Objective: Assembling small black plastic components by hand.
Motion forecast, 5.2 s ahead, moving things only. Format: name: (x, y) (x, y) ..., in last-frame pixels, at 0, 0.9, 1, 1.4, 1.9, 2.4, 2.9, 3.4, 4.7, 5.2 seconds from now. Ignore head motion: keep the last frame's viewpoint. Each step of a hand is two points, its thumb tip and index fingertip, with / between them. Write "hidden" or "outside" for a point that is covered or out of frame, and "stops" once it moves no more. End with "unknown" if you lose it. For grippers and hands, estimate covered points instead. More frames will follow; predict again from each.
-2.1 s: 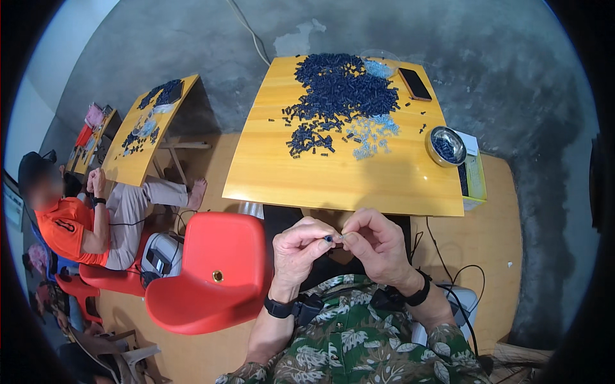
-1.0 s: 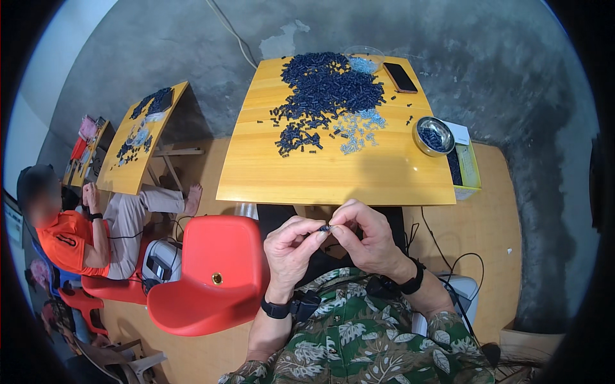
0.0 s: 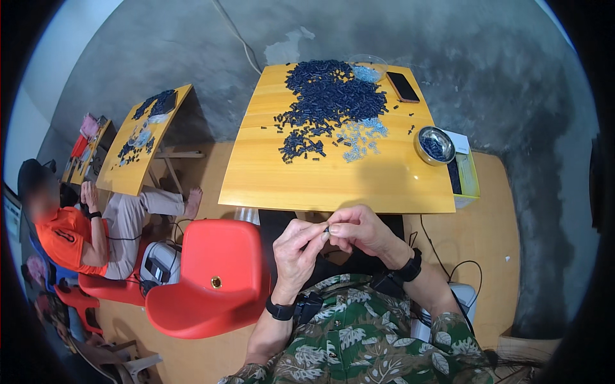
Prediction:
small black plastic housing: (326, 229) (302, 216) (300, 219) (335, 224) (337, 226) stops
tiny light blue plastic insert: (328, 229) (305, 214) (302, 217) (338, 223) (340, 226) hidden hidden hidden hidden hidden
small black plastic piece: (316, 159) (316, 162) (310, 180) (343, 213) (349, 224) (349, 226) stops
left hand: (326, 233)/(326, 224) (303, 222)/(302, 213) (301, 224)/(300, 215) (333, 229)/(334, 220) (337, 231)/(337, 220) (336, 232)/(337, 223) stops
right hand: (331, 229)/(329, 236) (322, 163)/(322, 161) (318, 181)/(318, 182) (348, 215)/(347, 212) (356, 227)/(353, 221) (356, 227)/(355, 221) (356, 228)/(351, 222) (359, 230)/(356, 223) (360, 233)/(358, 230) (357, 233)/(355, 225)

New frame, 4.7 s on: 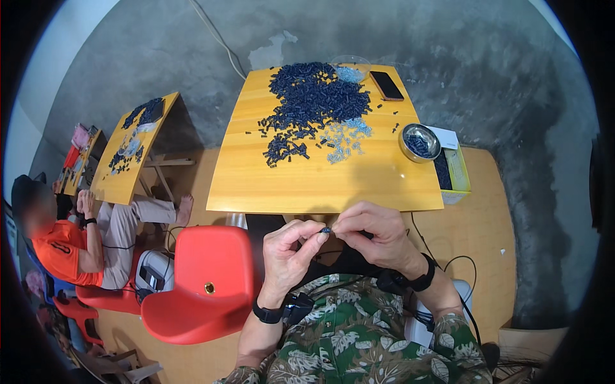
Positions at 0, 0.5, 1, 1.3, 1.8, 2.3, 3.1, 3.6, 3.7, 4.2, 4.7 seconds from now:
right hand: (342, 234)/(340, 231) (340, 233)/(336, 226) (340, 231)/(339, 225) (339, 232)/(337, 227) (337, 232)/(336, 228) (341, 230)/(339, 224) (336, 233)/(335, 229) (339, 229)/(332, 226) (337, 228)/(331, 227) (331, 220)/(325, 221) (331, 216)/(324, 218)

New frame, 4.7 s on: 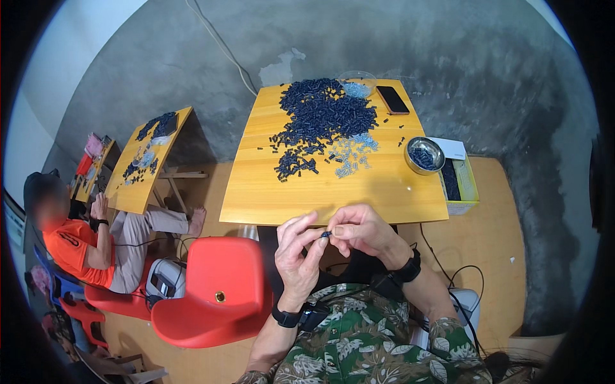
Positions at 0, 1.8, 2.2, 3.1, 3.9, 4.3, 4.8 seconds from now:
small black plastic housing: (315, 172) (315, 172) (315, 172) (315, 172) (315, 172) (315, 172) (314, 209)
left hand: (325, 238)/(322, 229) (333, 243)/(331, 234) (335, 247)/(328, 241) (335, 244)/(333, 236) (317, 237)/(314, 228) (309, 236)/(306, 228) (307, 232)/(305, 223)
right hand: (337, 227)/(330, 229) (331, 235)/(329, 243) (325, 242)/(329, 254) (333, 235)/(334, 245) (427, 151)/(429, 150) (322, 169)/(326, 170) (325, 208)/(325, 209)

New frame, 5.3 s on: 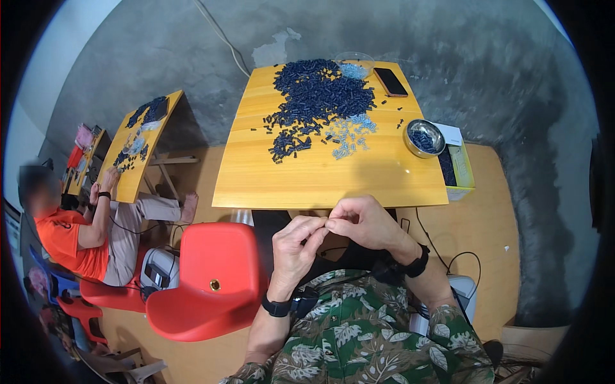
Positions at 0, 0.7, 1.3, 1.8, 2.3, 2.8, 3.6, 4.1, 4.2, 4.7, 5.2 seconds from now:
small black plastic housing: (313, 202) (315, 220) (310, 218) (310, 222) (312, 221) (324, 221) (325, 221) (330, 224) (331, 224) (325, 224) (326, 226)
tiny light blue plastic insert: hidden hidden hidden hidden hidden (344, 204) (329, 222) stops
left hand: (323, 229)/(324, 219) (315, 227)/(314, 216) (314, 225)/(311, 221) (315, 228)/(311, 221) (317, 227)/(313, 219) (325, 227)/(323, 219) (324, 226)/(322, 219) (324, 231)/(328, 220) (326, 232)/(329, 221) (324, 230)/(321, 223) (323, 231)/(321, 226)
right hand: (329, 224)/(331, 227) (319, 224)/(321, 221) (367, 156)/(364, 153) (356, 155)/(354, 156) (359, 153)/(360, 154) (353, 201)/(348, 199) (335, 221)/(333, 215) (339, 225)/(340, 220) stops

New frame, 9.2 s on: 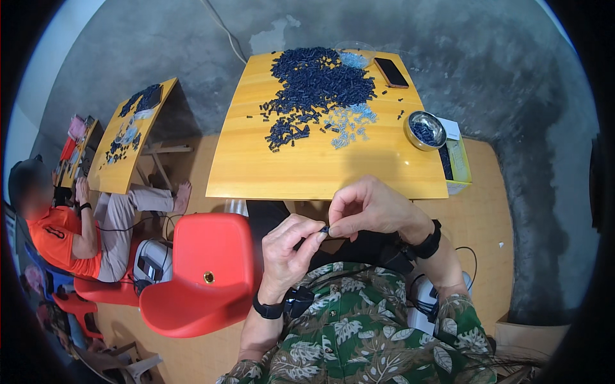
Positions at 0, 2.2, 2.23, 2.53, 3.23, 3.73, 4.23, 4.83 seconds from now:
small black plastic housing: hidden (319, 221) (320, 221) (322, 222) (322, 224) (315, 224) (298, 211) (280, 214)
tiny light blue plastic insert: (328, 229) (328, 219) (328, 220) (326, 220) (326, 223) (317, 223) (299, 218) (282, 212)
right hand: (331, 230)/(335, 228) (334, 214)/(331, 215) (333, 213)/(330, 216) (331, 214)/(328, 218) (331, 220)/(326, 219) (323, 216)/(321, 222) (301, 205)/(303, 212) (293, 155)/(285, 145)

